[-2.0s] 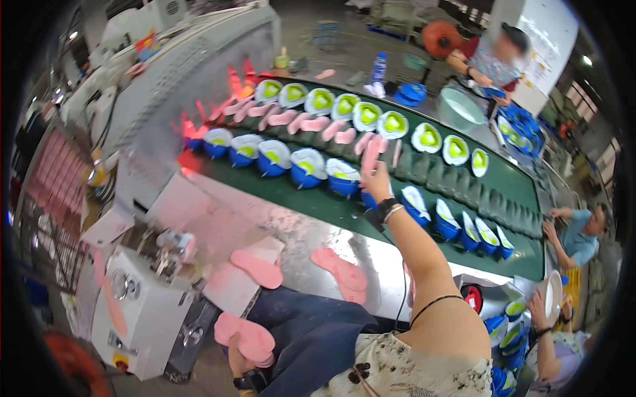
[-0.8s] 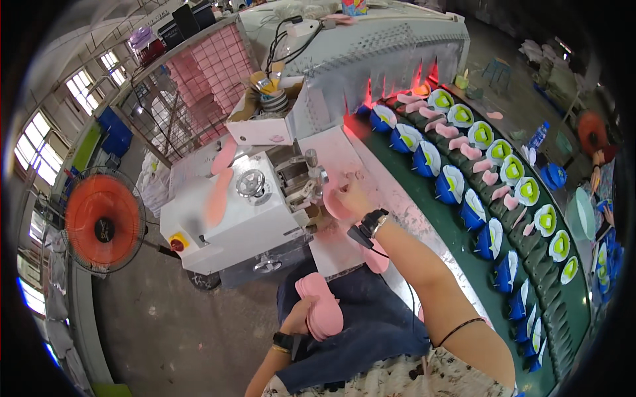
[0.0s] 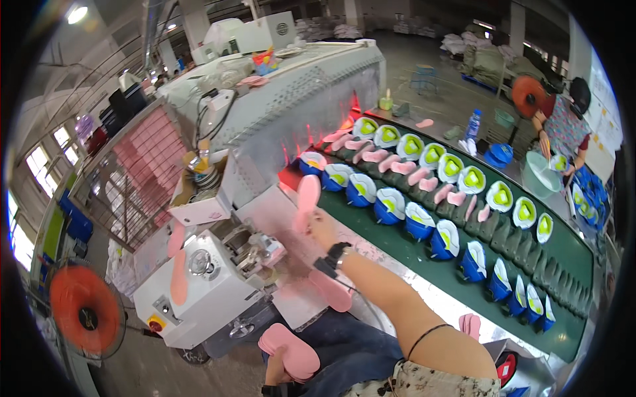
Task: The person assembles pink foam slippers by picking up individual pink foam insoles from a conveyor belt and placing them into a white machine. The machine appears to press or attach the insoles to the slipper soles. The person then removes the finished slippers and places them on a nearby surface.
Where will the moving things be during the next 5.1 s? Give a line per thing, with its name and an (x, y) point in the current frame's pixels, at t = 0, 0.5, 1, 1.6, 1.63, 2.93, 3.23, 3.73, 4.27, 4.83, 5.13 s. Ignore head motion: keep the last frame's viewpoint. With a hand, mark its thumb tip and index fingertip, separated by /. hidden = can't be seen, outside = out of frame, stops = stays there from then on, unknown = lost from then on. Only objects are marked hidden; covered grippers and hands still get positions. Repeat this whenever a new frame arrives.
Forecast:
stack of pink insoles: (289, 350) (301, 342) (308, 338) (294, 354) (294, 353) (303, 344) (301, 345) (298, 344) (299, 359) stops
pink foam insole: (306, 202) (505, 234) (496, 230) (496, 230) (496, 230) (496, 230) (497, 222) (492, 224) stops
pink foam insole: hidden hidden (311, 324) (272, 241) (272, 242) (508, 231) stops
pink foam insole: hidden hidden hidden hidden hidden hidden hidden (301, 332) (294, 256) (290, 224) (395, 215)
left hand: (285, 345)/(292, 341) (297, 338)/(305, 335) (312, 345)/(313, 337) (289, 349)/(302, 342) (289, 349)/(302, 343) (296, 341)/(303, 337) (295, 342)/(302, 338) (302, 338)/(303, 329) (292, 354)/(306, 347) (289, 357)/(297, 351) (305, 368)/(301, 350)
right hand: (318, 212)/(317, 215) (498, 244)/(501, 241) (334, 315)/(336, 313) (297, 247)/(300, 233) (299, 248)/(301, 233) (497, 239)/(501, 238) (481, 229)/(485, 226) (318, 332)/(316, 330) (297, 248)/(304, 235) (289, 229)/(293, 231) (398, 220)/(398, 220)

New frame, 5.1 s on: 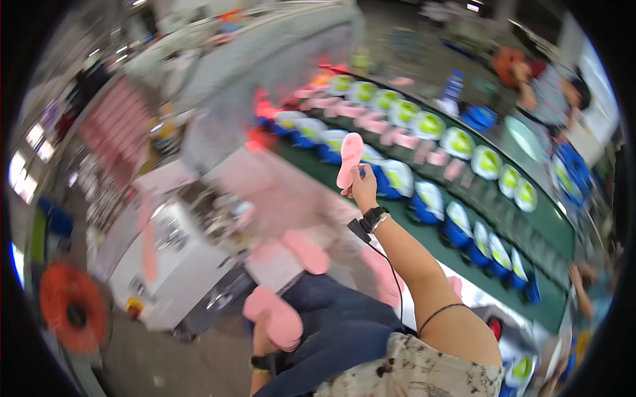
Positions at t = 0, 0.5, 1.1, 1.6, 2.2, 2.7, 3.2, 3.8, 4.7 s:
stack of pink insoles: (273, 318) (282, 306) (268, 322) (272, 324) (268, 323) (277, 312) (278, 317) (275, 330) (279, 326)
pink foam insole: (349, 161) (494, 194) (479, 188) stops
pink foam insole: hidden hidden (276, 260) (249, 194) (321, 163) (489, 203) (488, 197) stops
pink foam insole: hidden hidden hidden hidden hidden hidden (272, 306) (252, 206) (452, 182)
left hand: (281, 329)/(275, 311) (277, 302)/(286, 298) (267, 313)/(272, 305) (264, 319)/(283, 314) (271, 329)/(267, 319) (272, 310)/(279, 304) (285, 312)/(282, 302) (265, 320)/(280, 314) (275, 323)/(278, 315)
right hand: (354, 168)/(355, 168) (485, 204)/(487, 199) (284, 255)/(288, 256) (267, 205)/(271, 195) (317, 170)/(317, 173) (485, 212)/(488, 209) (292, 302)/(295, 302) (273, 209)/(277, 196) (447, 189)/(448, 189)

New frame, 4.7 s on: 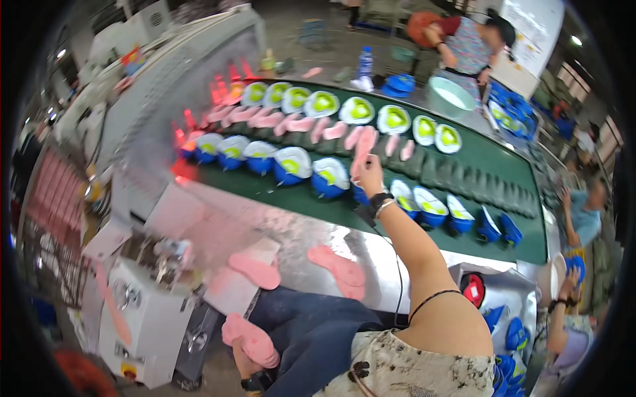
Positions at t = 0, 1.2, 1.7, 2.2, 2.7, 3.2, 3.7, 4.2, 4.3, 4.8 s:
stack of pink insoles: (249, 340) (251, 354) (247, 353) (251, 345) (257, 335) (245, 341) (253, 349) (249, 354) (253, 352) (256, 336)
pink foam insole: (363, 152) (415, 170) stops
pink foam insole: hidden (199, 256) (190, 243) (326, 163) (428, 172) stops
pink foam insole: hidden hidden hidden hidden hidden (245, 304) (180, 246) (190, 205) (218, 191) (455, 186)
left hand: (244, 339)/(246, 331) (235, 350)/(247, 338) (232, 347)/(244, 338) (237, 340)/(256, 335) (249, 329)/(255, 324) (234, 331)/(247, 324) (241, 344)/(252, 334) (240, 350)/(247, 343) (258, 354)/(254, 348) (252, 333)/(259, 328)
right hand: (360, 161)/(363, 159) (203, 250)/(206, 238) (196, 234)/(202, 229) (325, 173)/(328, 171) (414, 178)/(416, 171) (250, 296)/(250, 289) (210, 239)/(208, 223) (201, 215)/(207, 215) (231, 198)/(233, 201) (448, 195)/(451, 193)

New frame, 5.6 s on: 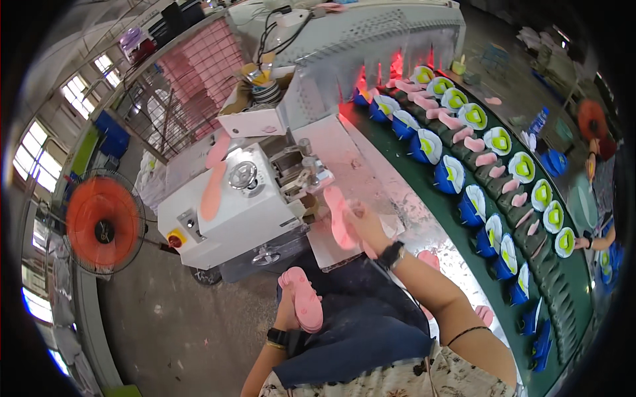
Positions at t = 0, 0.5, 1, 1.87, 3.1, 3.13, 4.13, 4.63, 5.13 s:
stack of pink insoles: (301, 299) (311, 296) (311, 293) (324, 288) (307, 296) (308, 296) (317, 299) (335, 301) (327, 304)
pink foam insole: (340, 216) (337, 183) (397, 148) (540, 252) stops
pink foam insole: hidden hidden hidden hidden (344, 213) (344, 207) (459, 170) (542, 278) (543, 270)
left hand: (293, 280)/(310, 281) (302, 282)/(320, 284) (306, 285)/(320, 285) (326, 279)/(335, 282) (309, 285)/(314, 280) (308, 286)/(314, 282) (315, 293)/(326, 281) (342, 292)/(345, 289) (334, 290)/(334, 293)
right hand: (345, 213)/(348, 209) (348, 174)/(354, 167) (397, 157)/(395, 161) (427, 234)/(430, 230) (350, 211)/(358, 200) (347, 205)/(357, 190) (454, 174)/(451, 177) (536, 285)/(538, 284) (384, 266)/(394, 247)

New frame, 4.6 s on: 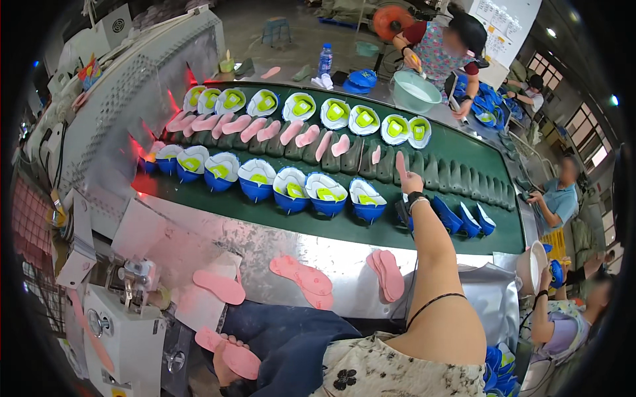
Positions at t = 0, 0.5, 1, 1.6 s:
small stack of pink insoles: (219, 286) (221, 285) (220, 274) (225, 345)
pink foam insole: (400, 167) (380, 170) (380, 170) hidden
left hand: (223, 343)/(225, 338) (219, 346)/(223, 347) (219, 346)/(224, 345) (204, 343)/(210, 335)
right hand: (402, 175)/(404, 173) (235, 296)/(228, 275) (230, 290)/(220, 264) (232, 362)/(211, 336)

